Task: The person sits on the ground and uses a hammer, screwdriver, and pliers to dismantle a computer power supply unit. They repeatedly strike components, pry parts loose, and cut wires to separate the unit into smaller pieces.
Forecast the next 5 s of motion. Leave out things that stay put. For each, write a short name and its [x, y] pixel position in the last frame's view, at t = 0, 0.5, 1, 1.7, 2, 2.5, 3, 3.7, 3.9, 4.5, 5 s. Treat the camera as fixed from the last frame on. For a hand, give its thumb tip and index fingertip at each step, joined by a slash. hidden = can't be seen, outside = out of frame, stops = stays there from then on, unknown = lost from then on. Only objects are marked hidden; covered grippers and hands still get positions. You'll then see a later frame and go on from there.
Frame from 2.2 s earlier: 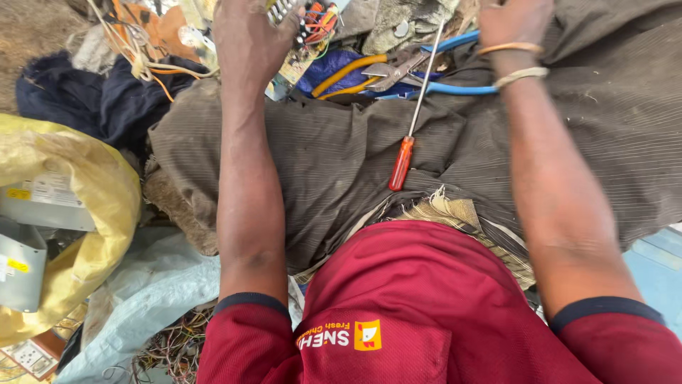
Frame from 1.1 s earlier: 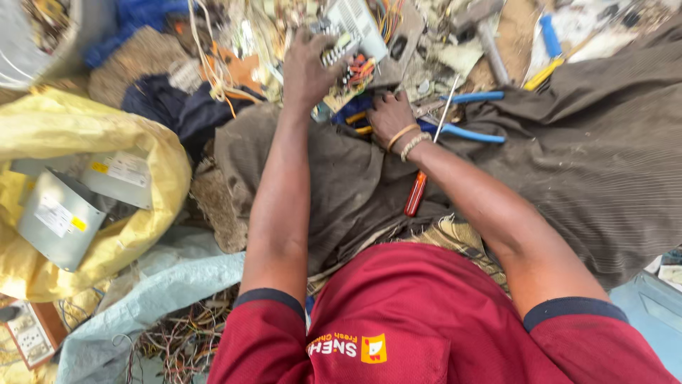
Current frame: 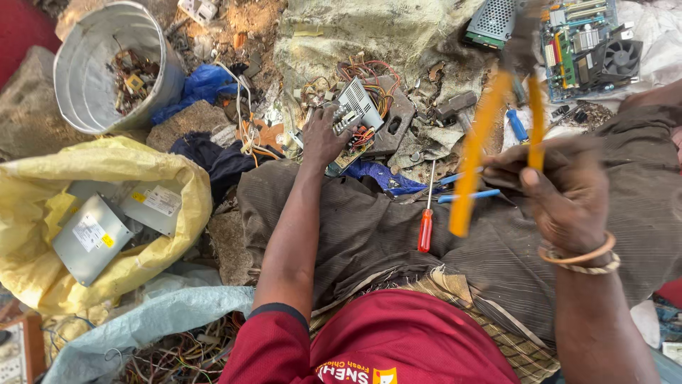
yellow-handled pliers: [509, 112] [447, 187] [430, 170] [411, 145] [401, 135] [416, 128] [411, 78] [395, 127] [398, 125] [437, 96] [422, 136]
grey metal power supply casing: [357, 109] [358, 109] [363, 113] [366, 117] [371, 118] [368, 125] [360, 129] [348, 97] [345, 103] [358, 109] [368, 113]
circuit board with coloured wires: [350, 130] [351, 128] [358, 131] [366, 137] [366, 138] [359, 139] [345, 125] [361, 124] [361, 129] [371, 156] [371, 169]
left hand: [355, 131]/[335, 104] [363, 126]/[335, 103] [370, 126]/[343, 98] [370, 125]/[343, 99] [371, 124]/[348, 104] [363, 131]/[341, 109] [347, 110]/[324, 103] [376, 126]/[346, 113] [374, 135]/[351, 119] [387, 166]/[364, 138] [317, 120]/[332, 113]
right hand: [522, 175]/[510, 162] [471, 207]/[438, 189] [457, 207]/[441, 172] [435, 169]/[429, 135] [425, 160]/[440, 144] [434, 149]/[442, 134] [445, 81]/[452, 79] [392, 149]/[398, 146] [403, 144]/[406, 136] [421, 94]/[439, 89] [414, 151]/[432, 135]

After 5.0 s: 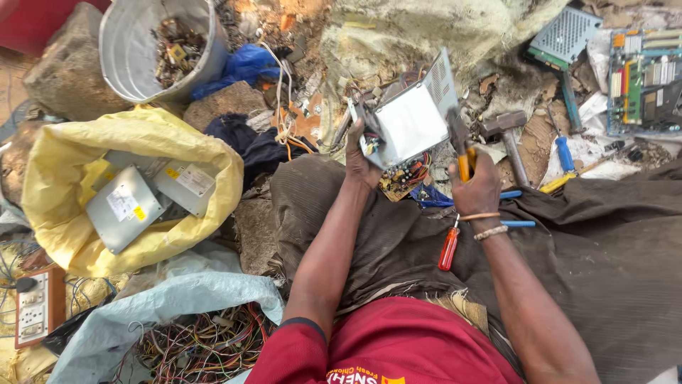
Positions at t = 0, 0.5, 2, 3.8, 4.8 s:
blue-handled cutters: [509, 209] [509, 209] [509, 209] [509, 209] [542, 193]
grey metal power supply casing: [410, 119] [443, 167] hidden hidden hidden
circuit board with coloured wires: [403, 176] hidden [384, 171] [387, 146] [395, 142]
left hand: [358, 120]/[372, 113] [388, 170]/[384, 119] [392, 166]/[370, 134] [393, 142]/[372, 117] [406, 145]/[397, 133]
right hand: [451, 165]/[472, 152] [528, 131]/[480, 136] [666, 189]/[672, 171] [513, 162]/[523, 162] [552, 202]/[557, 199]

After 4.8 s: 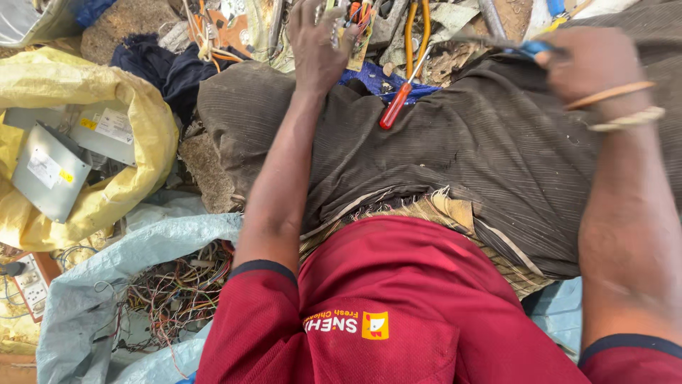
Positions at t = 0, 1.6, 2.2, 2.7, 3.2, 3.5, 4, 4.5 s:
blue-handled cutters: [522, 47] [421, 71] [418, 73] [436, 82] [433, 81] [434, 80] [431, 76] [430, 73]
circuit board with coloured wires: [343, 27] hidden [371, 67] [351, 60] stops
right hand: [537, 58]/[545, 53] [445, 107]/[455, 57] [443, 105]/[450, 62] [435, 93]/[447, 84] [444, 112]/[460, 67] [450, 95]/[459, 85] [435, 94]/[455, 83] [454, 99]/[460, 73]

